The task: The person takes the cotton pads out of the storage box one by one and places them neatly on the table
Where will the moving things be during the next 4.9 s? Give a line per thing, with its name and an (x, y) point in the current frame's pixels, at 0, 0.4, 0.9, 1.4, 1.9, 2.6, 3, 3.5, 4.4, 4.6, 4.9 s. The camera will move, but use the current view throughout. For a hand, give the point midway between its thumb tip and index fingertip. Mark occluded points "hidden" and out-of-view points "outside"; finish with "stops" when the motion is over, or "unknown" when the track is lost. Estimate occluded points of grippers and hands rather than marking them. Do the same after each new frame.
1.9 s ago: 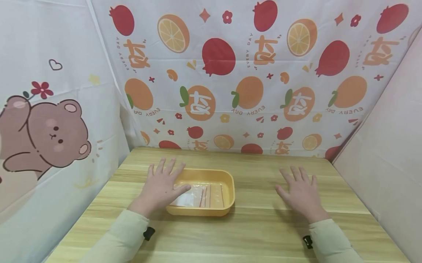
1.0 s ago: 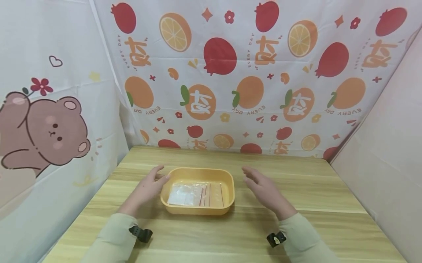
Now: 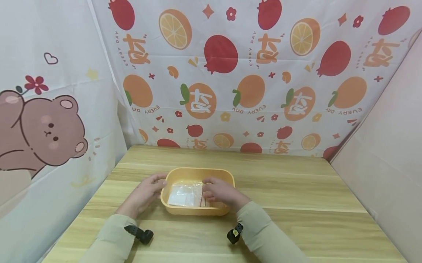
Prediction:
cotton pad in clear zip bag: (185, 195) (185, 195) (184, 195) (184, 195) (187, 194) (226, 182) (258, 182) (253, 195) stops
right hand: (190, 186) (190, 185) (190, 183) (185, 189) (186, 189) (207, 168) (239, 164) (235, 180) (234, 173) (233, 169) (228, 165)

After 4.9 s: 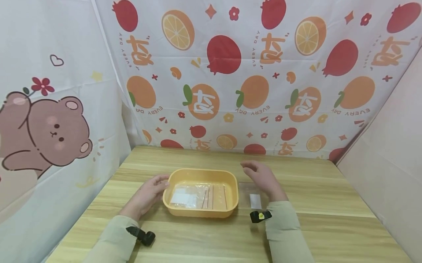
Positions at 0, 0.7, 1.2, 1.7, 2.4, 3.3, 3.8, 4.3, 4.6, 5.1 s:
cotton pad in clear zip bag: (187, 197) (187, 197) (187, 197) (186, 196) (186, 196) (212, 187) (251, 176) (275, 191) (275, 198) (273, 198)
right hand: (231, 167) (196, 184) (192, 187) (191, 184) (188, 190) (206, 175) (245, 165) (260, 175) (262, 182) (260, 184)

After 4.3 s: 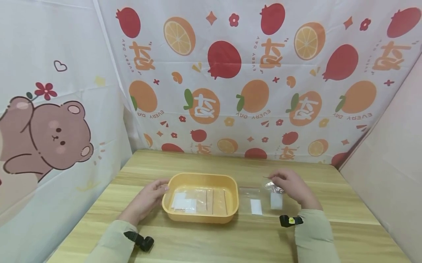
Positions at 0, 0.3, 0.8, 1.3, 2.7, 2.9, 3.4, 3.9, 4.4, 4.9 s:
cotton pad in clear zip bag: (275, 195) (276, 202) (274, 202) stops
right hand: (260, 179) (262, 186) (261, 189) (260, 186) (217, 179) (204, 182) (192, 186) (191, 186) (188, 195) (187, 197)

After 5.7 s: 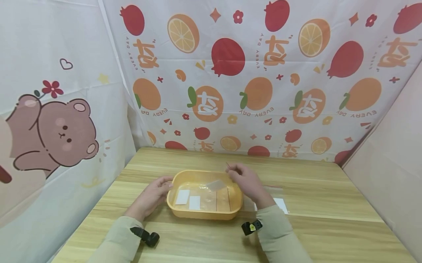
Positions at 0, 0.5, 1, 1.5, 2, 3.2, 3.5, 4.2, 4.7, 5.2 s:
cotton pad in clear zip bag: (220, 183) (254, 184) (287, 188) (305, 207) (300, 203) stops
right hand: (216, 172) (246, 168) (277, 173) (285, 192) (282, 190) (260, 177) (246, 178) (214, 182) (200, 187) (198, 190)

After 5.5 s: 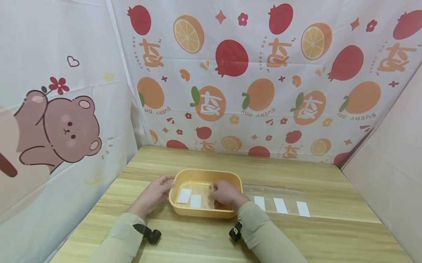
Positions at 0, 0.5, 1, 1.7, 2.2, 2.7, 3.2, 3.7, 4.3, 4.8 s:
cotton pad in clear zip bag: (194, 196) (194, 195) (200, 193) (231, 180) (263, 187) (313, 207) (328, 228) (327, 217) (323, 214) (323, 214)
right hand: (197, 197) (196, 198) (203, 185) (226, 165) (257, 168) (299, 190) (313, 208) (306, 197) (304, 193) (302, 191)

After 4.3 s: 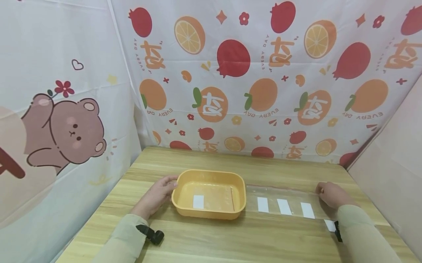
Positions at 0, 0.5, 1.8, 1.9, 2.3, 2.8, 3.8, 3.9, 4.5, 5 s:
cotton pad in clear zip bag: (210, 199) (210, 199) (210, 199) (210, 199) (210, 199) (202, 200) (196, 198) (199, 196) (242, 183) (286, 189)
right hand: (309, 195) (307, 193) (226, 179) (223, 179) (211, 186) (207, 192) (199, 190) (203, 183) (239, 163) (283, 172)

